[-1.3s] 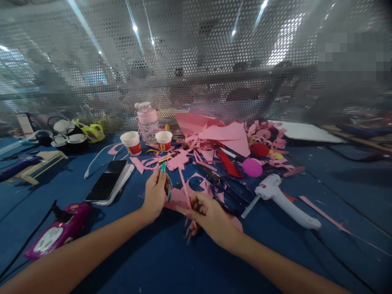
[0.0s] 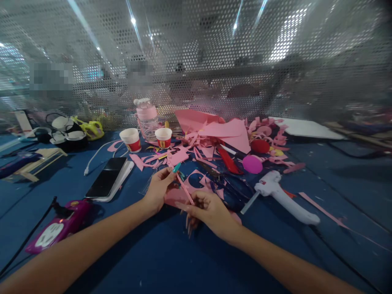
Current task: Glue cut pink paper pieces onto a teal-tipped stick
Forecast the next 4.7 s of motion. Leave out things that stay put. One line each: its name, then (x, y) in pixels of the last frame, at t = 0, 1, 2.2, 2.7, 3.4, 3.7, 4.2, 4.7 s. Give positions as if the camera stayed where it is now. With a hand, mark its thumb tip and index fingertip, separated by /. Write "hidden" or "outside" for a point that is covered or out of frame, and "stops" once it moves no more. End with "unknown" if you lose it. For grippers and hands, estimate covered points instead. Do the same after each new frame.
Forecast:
thin pink stick: (186, 189) (185, 185) (156, 163) (174, 172) (177, 178) (180, 177) (187, 179) (185, 178)
small pink paper star: hidden hidden hidden hidden hidden hidden (197, 180) (212, 166)
left hand: (179, 171)/(175, 176) (189, 186)/(189, 184) (167, 166)/(166, 171) (178, 172)/(177, 179) (178, 174)/(179, 181) (182, 178)/(184, 185) (189, 184)/(184, 191) (187, 182)/(186, 190)
right hand: (181, 205)/(187, 207) (180, 206)/(188, 210) (184, 251)/(200, 253) (214, 188)/(219, 194) (201, 157)/(202, 159) (192, 173)/(187, 174) (197, 179)/(198, 176) (215, 171)/(214, 167)

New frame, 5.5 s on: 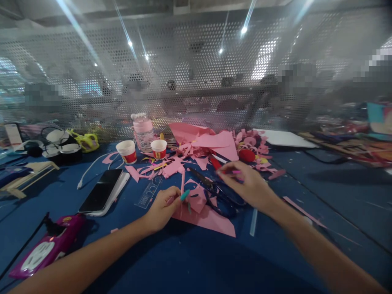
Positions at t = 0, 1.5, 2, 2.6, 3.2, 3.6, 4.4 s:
thin pink stick: (182, 190) (196, 211) (187, 201) (184, 196) (184, 196) (185, 198) (183, 195)
white hot glue gun: (256, 191) (256, 191) (256, 191) (256, 191) (256, 191) (262, 192) (249, 168)
small pink paper star: (219, 172) (207, 194) (193, 176) (189, 171) (190, 172) (193, 172) (181, 168)
left hand: (184, 196)/(185, 204) (195, 218)/(195, 229) (190, 205)/(190, 214) (186, 201)/(185, 205) (187, 202)/(184, 205) (190, 203)/(185, 205) (189, 199)/(185, 201)
right hand: (226, 177)/(223, 174) (214, 197)/(206, 192) (228, 179)/(226, 179) (220, 189)/(221, 195) (222, 190)/(224, 192) (259, 204)/(265, 200) (241, 172)/(234, 165)

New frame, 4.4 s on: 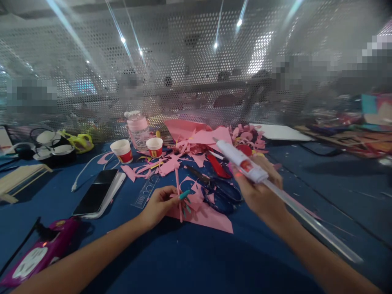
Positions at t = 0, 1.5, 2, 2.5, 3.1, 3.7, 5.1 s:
white hot glue gun: (244, 163) (215, 190) (215, 190) (214, 190) (216, 191) (217, 192) (221, 186)
small pink paper star: (176, 166) (179, 169) (179, 169) (179, 169) (181, 170) (181, 169) (169, 169)
left hand: (185, 197)/(182, 199) (186, 197)/(183, 202) (185, 198)/(184, 202) (185, 197)/(184, 201) (186, 199)/(184, 204) (186, 200)/(185, 204) (180, 190)/(183, 189)
right hand: (237, 168)/(230, 160) (213, 194)/(202, 197) unknown

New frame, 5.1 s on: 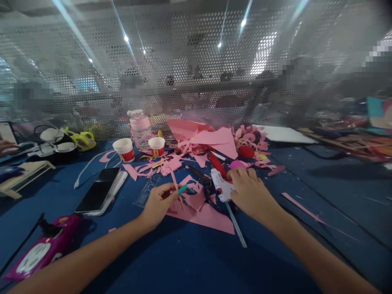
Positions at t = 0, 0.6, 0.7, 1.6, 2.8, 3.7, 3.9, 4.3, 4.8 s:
thin pink stick: (176, 188) (185, 194) (187, 193) (208, 182) (196, 189) (196, 189) (196, 190) stops
small pink paper star: (171, 169) (181, 181) (184, 181) (203, 162) (188, 171) (186, 173) (186, 173) (188, 176) (190, 176)
left hand: (182, 190)/(185, 189) (189, 205)/(192, 211) (190, 208)/(194, 210) (179, 186)/(180, 184) (179, 192)/(174, 202) (179, 192)/(174, 202) (179, 192)/(174, 202) stops
right hand: (237, 187)/(230, 179) (185, 202)/(181, 198) (185, 201)/(182, 198) (208, 183)/(204, 189) (197, 191)/(197, 202) (196, 194)/(199, 201) (198, 190)/(201, 203) stops

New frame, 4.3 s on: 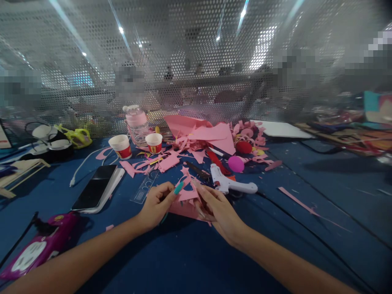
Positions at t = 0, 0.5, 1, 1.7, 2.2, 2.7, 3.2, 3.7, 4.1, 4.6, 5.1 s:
short pink paper strip: (187, 195) (188, 195) (188, 195) (187, 195) (187, 195) (181, 188) (175, 191) (184, 198) stops
left hand: (178, 190)/(172, 199) (179, 190)/(173, 200) (178, 190)/(173, 200) (178, 190)/(172, 200) (178, 190)/(172, 200) (179, 191)/(178, 188) (178, 196)/(182, 190) (176, 193)/(185, 192) stops

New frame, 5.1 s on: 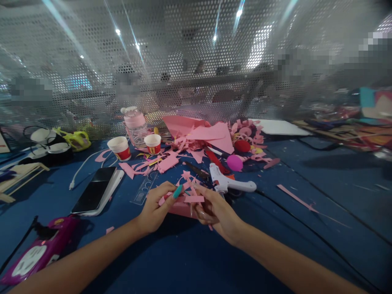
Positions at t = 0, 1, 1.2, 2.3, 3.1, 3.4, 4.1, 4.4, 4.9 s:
thin pink stick: (195, 192) (186, 192) stops
small pink paper star: (187, 176) (177, 182) stops
short pink paper strip: (184, 199) (172, 203) (171, 204) stops
left hand: (177, 194)/(186, 192) (176, 194)/(179, 183) (176, 194)/(179, 184) (177, 194)/(179, 185) (178, 194)/(180, 187) stops
right hand: (195, 186)/(195, 205) (187, 191)/(189, 202) (187, 191)/(190, 204) (188, 191)/(194, 206) (189, 193)/(193, 205) stops

